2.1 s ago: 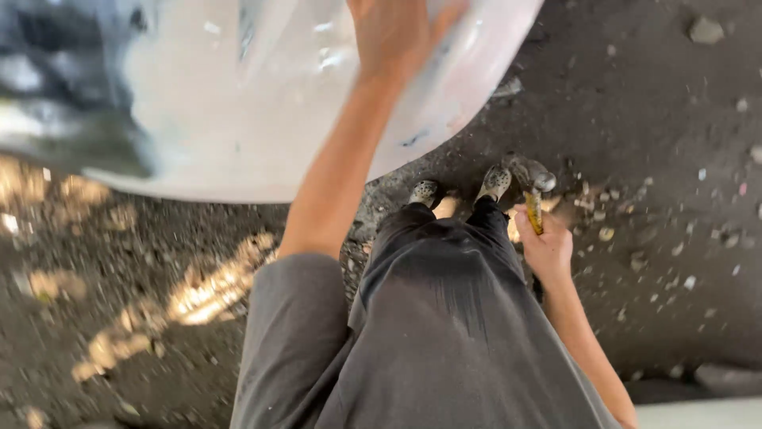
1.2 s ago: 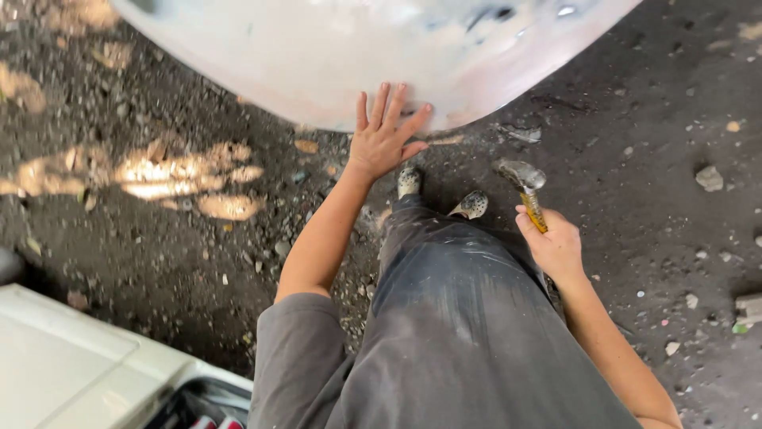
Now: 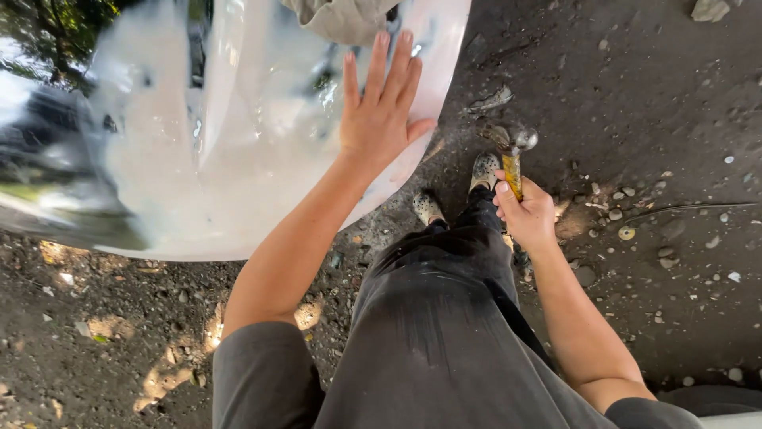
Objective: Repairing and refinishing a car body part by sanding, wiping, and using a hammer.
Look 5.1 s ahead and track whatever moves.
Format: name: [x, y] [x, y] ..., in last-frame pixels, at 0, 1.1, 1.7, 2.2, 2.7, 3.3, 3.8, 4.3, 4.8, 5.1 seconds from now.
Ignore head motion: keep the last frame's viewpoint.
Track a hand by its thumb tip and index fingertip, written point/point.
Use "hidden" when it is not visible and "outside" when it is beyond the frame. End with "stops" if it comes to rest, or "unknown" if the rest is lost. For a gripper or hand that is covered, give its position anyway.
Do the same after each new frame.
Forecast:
ball-peen hammer with yellow handle: [511, 161] [470, 74] [472, 73] [456, 84] [473, 81] [461, 83] [495, 100] [503, 112] [511, 113] [516, 81]
left hand: [432, 124]/[411, 63] [430, 155]/[413, 85] [431, 155]/[413, 84] [430, 157]/[412, 85] [431, 159]/[411, 87] [430, 157]/[409, 84] [438, 99]/[413, 22] [440, 168]/[426, 103] [476, 83]/outside [463, 113]/[456, 36]
right hand: [501, 184]/[497, 176] [476, 113]/[486, 75] [476, 113]/[487, 74] [465, 121]/[470, 84] [474, 118]/[491, 82] [465, 119]/[478, 83] [494, 141]/[513, 103] [497, 150]/[521, 115] [502, 150]/[527, 116] [509, 121]/[534, 81]

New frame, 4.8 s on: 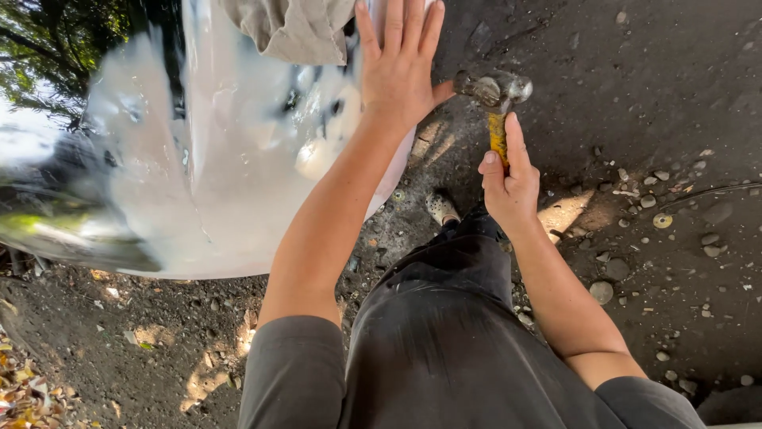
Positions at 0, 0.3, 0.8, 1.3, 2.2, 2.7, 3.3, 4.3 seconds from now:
ball-peen hammer with yellow handle: [495, 114] [497, 80] [487, 47] [481, 41] [496, 37] [481, 47] [529, 50] [479, 44]
left hand: [457, 86]/outside [445, 118]/[427, 40] [414, 109]/[420, 51] [414, 108]/[421, 53] [411, 104]/[420, 51] [421, 110]/[422, 52] [460, 72]/outside [422, 121]/[422, 57]
right hand: [490, 154]/[513, 118] [494, 123]/[516, 80] [486, 91]/[507, 47] [482, 87]/[498, 39] [492, 85]/[519, 36] [482, 92]/[499, 45] [521, 100]/[548, 53] [481, 91]/[496, 48]

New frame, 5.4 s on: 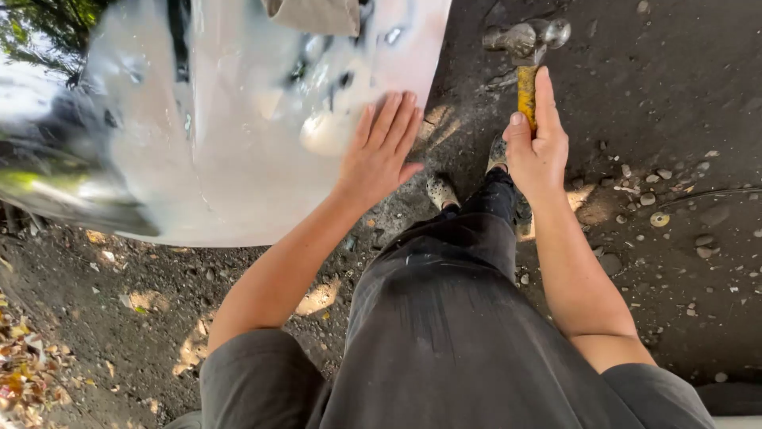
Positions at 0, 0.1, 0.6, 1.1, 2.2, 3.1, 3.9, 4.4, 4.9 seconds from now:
ball-peen hammer with yellow handle: [526, 68] [519, 74] [522, 118] [552, 55] outside outside outside outside outside
gray-beige cloth rag: [313, 13] [313, 13] [313, 13] outside outside hidden outside outside outside
left hand: [425, 168]/[418, 108] [416, 183]/[412, 127] [392, 205]/[380, 160] outside outside outside outside outside outside
right hand: [517, 116]/[546, 72] [510, 124]/[537, 80] [516, 156]/[549, 114] [549, 94]/[564, 68] outside outside outside outside outside

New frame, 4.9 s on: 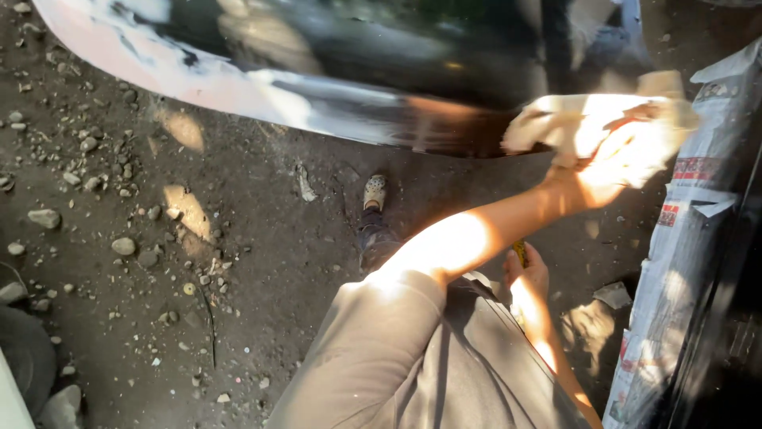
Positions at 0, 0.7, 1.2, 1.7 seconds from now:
ball-peen hammer with yellow handle: [520, 250] [499, 206] [513, 214] [556, 258]
gray-beige cloth rag: [601, 129] [149, 109] [408, 142] [628, 225]
left hand: [623, 178]/[639, 154] [200, 99]/[227, 111] [478, 161]/[465, 153] [637, 247]/[639, 223]
right hand: [510, 252]/[511, 243] [495, 229]/[497, 221] [509, 240]/[510, 228] [548, 264]/[547, 259]

